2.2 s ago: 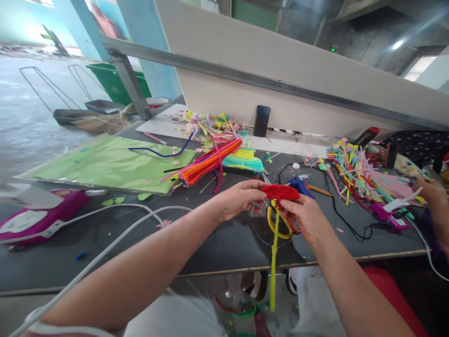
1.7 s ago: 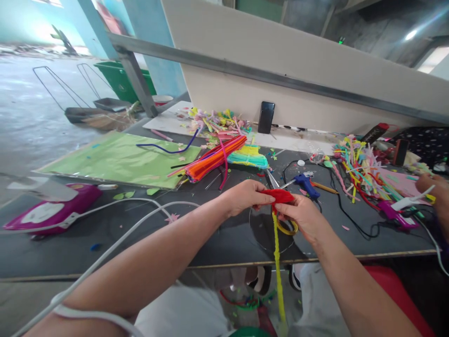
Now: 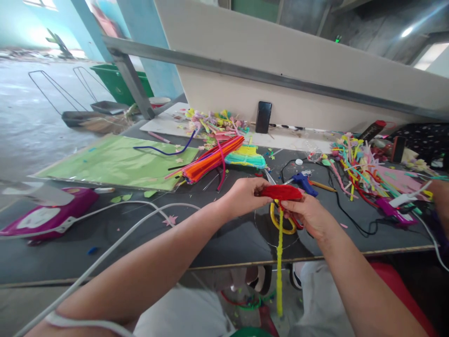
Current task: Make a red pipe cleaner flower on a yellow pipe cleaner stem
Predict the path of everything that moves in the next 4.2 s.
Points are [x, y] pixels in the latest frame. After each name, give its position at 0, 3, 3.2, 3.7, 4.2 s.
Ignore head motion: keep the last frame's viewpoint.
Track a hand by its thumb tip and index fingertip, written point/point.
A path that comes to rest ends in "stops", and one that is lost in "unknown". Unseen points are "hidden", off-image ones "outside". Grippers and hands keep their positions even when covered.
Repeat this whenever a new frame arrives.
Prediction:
bundle of multicolored pipe cleaners: [213, 159] [225, 149] [216, 149] [214, 152] [211, 155]
pinkish-red pipe cleaner: [224, 165] [213, 167] [234, 192] [235, 201] [235, 201]
left hand: [271, 200]/[273, 193] [236, 140]/[233, 136] [238, 158]/[237, 156] unknown
right hand: [282, 203]/[276, 195] [284, 202]/[283, 201] stops

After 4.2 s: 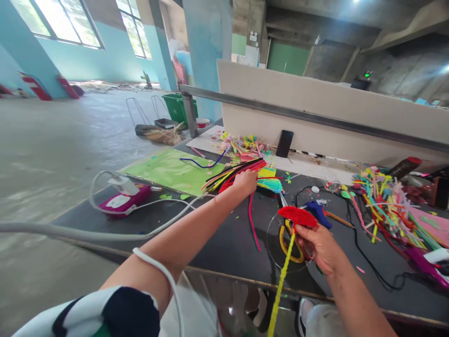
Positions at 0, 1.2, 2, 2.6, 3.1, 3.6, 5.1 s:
red pipe cleaner flower on yellow stem: [297, 220] [297, 220] [297, 221] [296, 223] [293, 222] [291, 222] [286, 223]
bundle of multicolored pipe cleaners: [236, 173] [236, 169] [235, 180] [233, 181] [242, 174] hidden [234, 178]
left hand: [256, 180]/[257, 175] [229, 182]/[231, 170] [237, 216]/[238, 206] [137, 177]/[98, 162] [243, 187]/[239, 180] unknown
right hand: [295, 226]/[294, 223] [295, 227]/[294, 224] [296, 228]/[294, 223] [294, 230]/[291, 227] [291, 228]/[288, 226] [289, 228]/[288, 229] [284, 229]/[283, 231]

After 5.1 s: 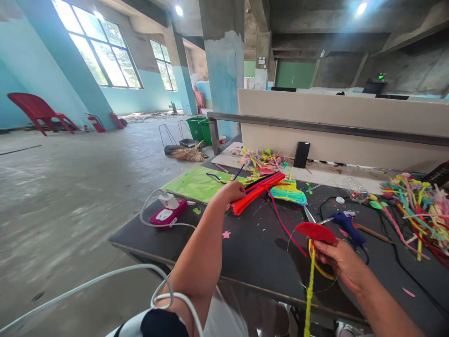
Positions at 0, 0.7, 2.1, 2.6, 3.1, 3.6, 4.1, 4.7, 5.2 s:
red pipe cleaner flower on yellow stem: [314, 235] [313, 235] [311, 235] [340, 225] [333, 227] [331, 229] [332, 229] [339, 225] [335, 226]
bundle of multicolored pipe cleaners: [258, 191] [263, 198] [267, 198] stops
black pipe cleaner: [242, 185] hidden [248, 166] [290, 195] [223, 170] [233, 178] [242, 176] [236, 174] [236, 174]
yellow pipe cleaner: hidden hidden hidden hidden hidden [255, 187] [251, 187] [315, 190] [300, 211]
left hand: [243, 195]/[243, 195] [258, 206]/[254, 204] [254, 182]/[258, 179] [297, 203]/[295, 201] [217, 160]/[221, 155] [250, 181]/[248, 180] [235, 173]/[236, 173] [295, 202]/[298, 200] [281, 210]/[285, 209]
right hand: [314, 241]/[312, 243] [312, 242]/[310, 244] [311, 242]/[310, 243] [340, 232]/[337, 231] [332, 234]/[329, 229] [329, 235]/[327, 231] [330, 234]/[327, 230] [337, 232]/[334, 227] [336, 233]/[333, 225]

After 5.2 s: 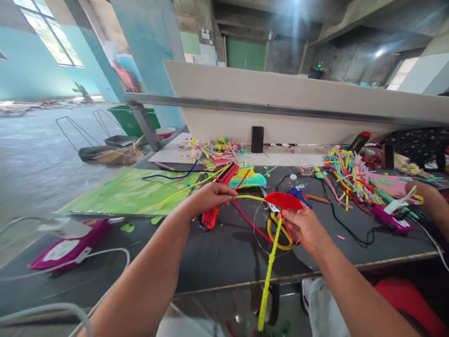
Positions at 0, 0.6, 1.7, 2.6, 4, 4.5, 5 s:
red pipe cleaner flower on yellow stem: [283, 204] [293, 198] [263, 272] [254, 300] [259, 307] [262, 304] [266, 304]
yellow pipe cleaner: [251, 198] [257, 200] [231, 279] [215, 301] [281, 320] [296, 334] [272, 318]
left hand: [233, 201]/[238, 199] [267, 215]/[274, 214] outside/[265, 289] [256, 319]/[256, 312] [262, 329]/[257, 321] [264, 320]/[263, 318] [278, 324]/[276, 327]
right hand: [283, 210]/[282, 203] [291, 203]/[291, 202] [261, 280]/[262, 262] outside/[273, 278] outside outside [254, 307]/[247, 289]

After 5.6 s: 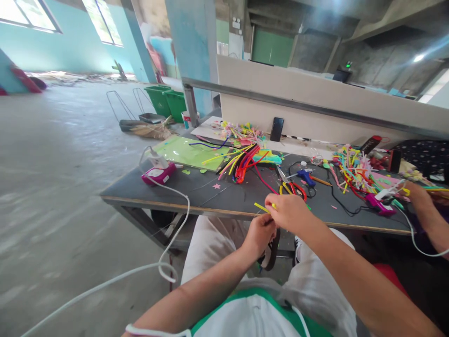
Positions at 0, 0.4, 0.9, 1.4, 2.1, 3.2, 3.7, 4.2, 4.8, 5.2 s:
red pipe cleaner flower on yellow stem: [270, 217] [267, 221] [277, 210] [279, 213] [273, 181] [282, 181] [277, 181] [278, 186] [280, 185] [282, 189]
yellow pipe cleaner: [267, 211] [263, 214] [287, 226] [281, 219] [275, 186] [290, 197] [287, 195] [291, 195] [286, 196] [292, 199]
left hand: [277, 224]/[277, 227] [278, 227]/[276, 231] [278, 216]/[278, 219] [282, 218]/[279, 226] [275, 184]/[271, 192] [284, 185]/[283, 194] [281, 184]/[280, 193] [281, 191]/[281, 197] [283, 192]/[276, 194] [284, 194]/[278, 196]
right hand: [268, 205]/[266, 205] [271, 216]/[269, 217] [275, 196]/[274, 200] [278, 184]/[274, 188] [311, 159]/[305, 154] [293, 188]/[292, 191] [292, 188]/[290, 188] [283, 194]/[280, 192] [293, 201]/[286, 192] [283, 197]/[280, 190]

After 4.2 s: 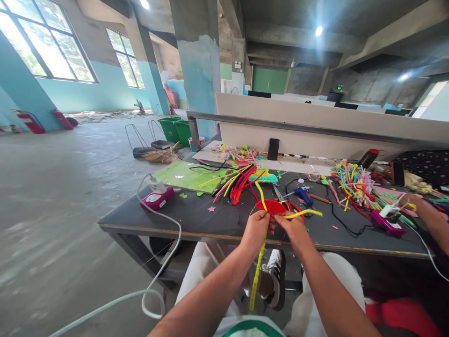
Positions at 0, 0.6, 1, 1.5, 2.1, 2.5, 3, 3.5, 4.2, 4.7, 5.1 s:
red pipe cleaner flower on yellow stem: [270, 208] [270, 207] [273, 211] [277, 211] [276, 212] [279, 210] [274, 213] [272, 219] [274, 214] [276, 212] [268, 217]
yellow pipe cleaner: [283, 217] [276, 218] [284, 222] [284, 216] [287, 218] [290, 218] [282, 218] [271, 224] [270, 220] [275, 219] [266, 220]
left hand: [273, 213]/[274, 219] [272, 214]/[267, 216] [274, 217]/[269, 218] [281, 223]/[278, 223] [273, 225]/[275, 227] [266, 219]/[265, 210] [264, 217]/[269, 212] [286, 208]/[285, 212] [265, 207]/[266, 207] [263, 212]/[264, 214] [268, 197]/[271, 196]
right hand: [275, 216]/[273, 214] [284, 224]/[277, 214] [274, 220]/[272, 212] [279, 216]/[279, 209] [275, 219]/[277, 216] [277, 216]/[277, 215] [274, 219]/[274, 218] [271, 223]/[274, 225] [278, 217]/[277, 221] [279, 216]/[278, 219] [272, 220]/[273, 225]

